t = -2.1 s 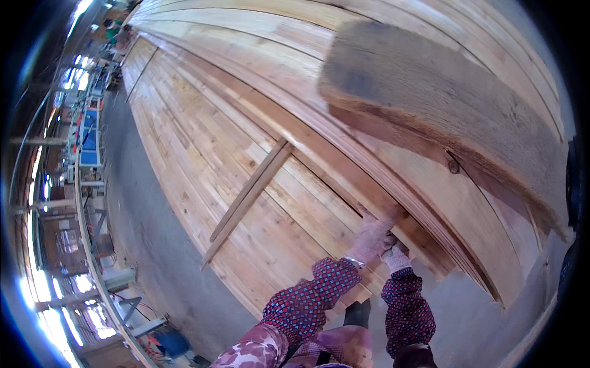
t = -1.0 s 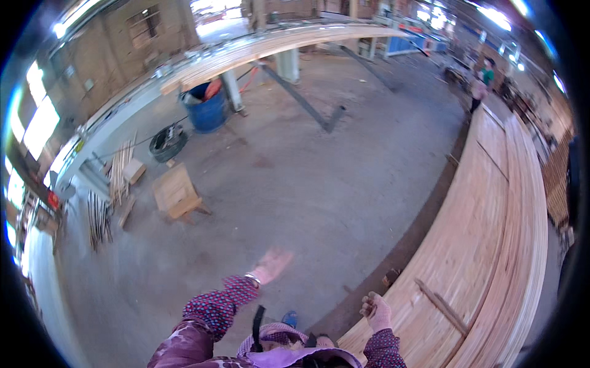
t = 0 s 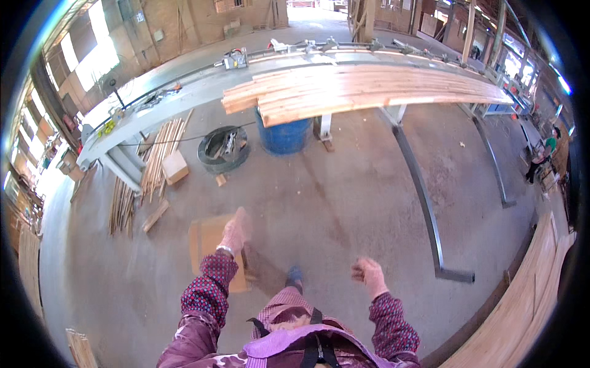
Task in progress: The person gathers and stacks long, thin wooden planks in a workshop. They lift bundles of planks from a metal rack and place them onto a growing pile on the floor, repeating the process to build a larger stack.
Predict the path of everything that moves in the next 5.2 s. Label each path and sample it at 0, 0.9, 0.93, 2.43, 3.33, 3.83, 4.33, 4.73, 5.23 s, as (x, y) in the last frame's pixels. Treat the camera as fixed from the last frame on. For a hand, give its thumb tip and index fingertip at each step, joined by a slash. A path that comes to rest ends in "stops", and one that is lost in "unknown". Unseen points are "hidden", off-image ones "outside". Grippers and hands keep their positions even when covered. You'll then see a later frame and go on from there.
bundle of long wooden planks: (369, 95) (341, 87) (342, 86) (414, 141) (474, 356) hidden hidden hidden hidden
left hand: (251, 219)/(251, 219) (270, 112)/(270, 107) (270, 112)/(270, 109) (319, 152)/(331, 174) outside outside unknown
right hand: (364, 262)/(360, 260) (303, 127)/(301, 129) (303, 129)/(302, 131) (326, 196)/(327, 200) outside outside unknown

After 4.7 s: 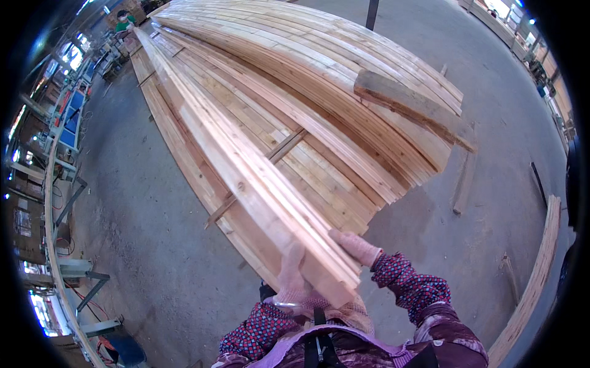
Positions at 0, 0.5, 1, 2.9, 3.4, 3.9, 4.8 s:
bundle of long wooden planks: (235, 166) (312, 111) (312, 103) (281, 94) (152, 101) stops
left hand: (293, 242)/(306, 233) (360, 151)/(362, 152) (377, 152)/(375, 158) (327, 214)/(334, 210) (200, 367)/(203, 363) outside outside
right hand: (332, 230)/(325, 242) (394, 164)/(391, 179) (449, 149)/(431, 146) (411, 170)/(407, 167) (247, 255)/(244, 255) (185, 310)/(190, 313) (126, 343)/(131, 345)

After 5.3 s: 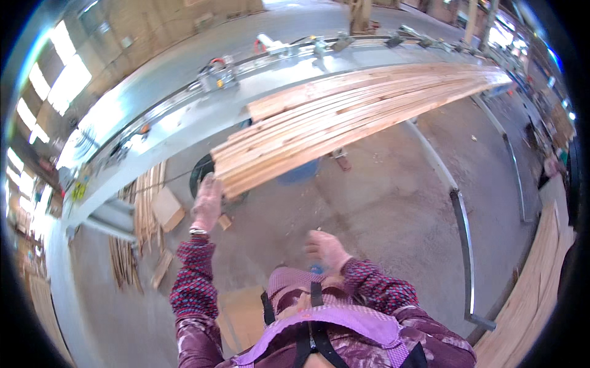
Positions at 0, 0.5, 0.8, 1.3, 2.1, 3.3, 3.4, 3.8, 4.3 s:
bundle of long wooden planks: (346, 118) (348, 131) (365, 146) (383, 152) (365, 167) (387, 157) (384, 157) (379, 159) (387, 149)
left hand: (223, 190)/(218, 176) (223, 169)/(234, 163) (238, 197)/(241, 198) (272, 184)/(272, 187) (276, 168)/(286, 184) unknown
right hand: (314, 232)/(309, 235) (270, 182)/(269, 183) (285, 209)/(292, 218) (292, 219)/(296, 223) (286, 221)/(296, 224) (288, 229)/(297, 233) (288, 228)/(296, 233) (285, 227)/(297, 229) (290, 222)/(299, 226)

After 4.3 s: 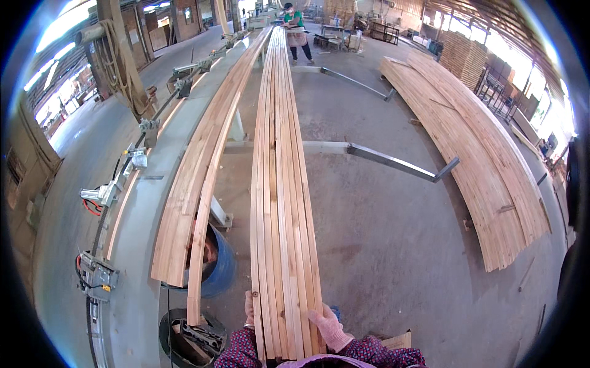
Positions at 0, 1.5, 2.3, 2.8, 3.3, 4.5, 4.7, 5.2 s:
bundle of long wooden planks: (278, 184) (287, 184) (310, 190) (308, 193) (313, 180) (475, 175) (476, 173) (483, 163)
single long wooden plank: (212, 170) (212, 170) (239, 169) (297, 194) (313, 176) hidden hidden hidden
right hand: (310, 312)/(311, 303) (317, 310)/(317, 302) (325, 309)/(325, 301) (336, 309)/(332, 301) (341, 310)/(337, 303) (497, 226)/(489, 232) stops

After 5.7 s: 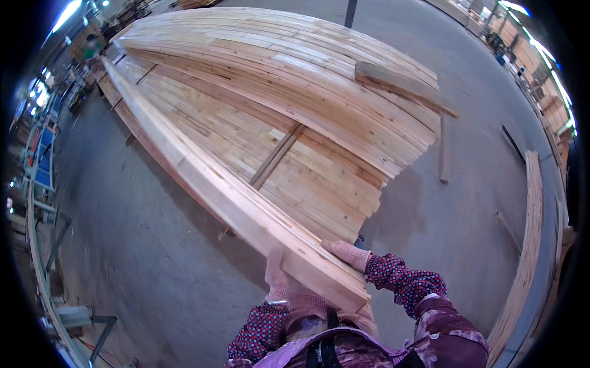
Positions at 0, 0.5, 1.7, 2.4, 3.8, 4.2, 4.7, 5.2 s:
bundle of long wooden planks: (221, 193) (304, 111) (297, 131) (297, 34) stops
left hand: (280, 247)/(288, 237) (354, 141)/(352, 141) (359, 149)/(345, 146) (352, 165)/(343, 160) (327, 292)/(311, 293) (263, 321)/(260, 321) (193, 330)/(193, 325) (151, 363)/(153, 364)
right hand: (323, 240)/(317, 250) (371, 157)/(364, 164) (366, 184)/(362, 181) (349, 177)/(349, 181) (317, 304)/(308, 307) (289, 323)/(282, 323) (221, 328)/(219, 325) (178, 340)/(179, 333)

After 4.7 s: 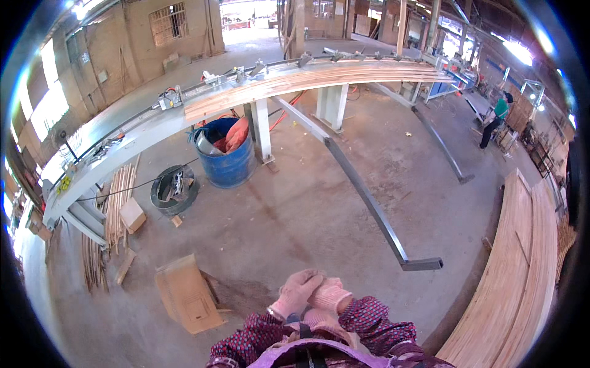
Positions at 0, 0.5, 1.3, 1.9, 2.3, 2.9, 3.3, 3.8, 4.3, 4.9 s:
group of flat wooden planks: (309, 78) (309, 78) (297, 72) (307, 78) (302, 74) stops
single long wooden plank: (313, 84) (313, 84) (313, 84) (313, 84) (313, 84) (313, 84) (313, 84) (313, 84) (313, 84) (292, 81)
left hand: (320, 277)/(320, 272) (253, 162)/(248, 159) (230, 102)/(224, 99) (233, 107)/(228, 110) (237, 113)/(229, 109) (267, 133)/(268, 119) (268, 131)/(269, 117) (268, 131)/(270, 118) (270, 129)/(271, 116) (261, 131)/(260, 123)
right hand: (303, 296)/(303, 289) (282, 218)/(287, 220) (258, 141)/(259, 145) (264, 119)/(265, 123) (288, 112)/(296, 109) (290, 125)/(296, 133) (291, 122)/(295, 131) (291, 122)/(296, 129) (292, 122)/(300, 125) (280, 124)/(287, 112)

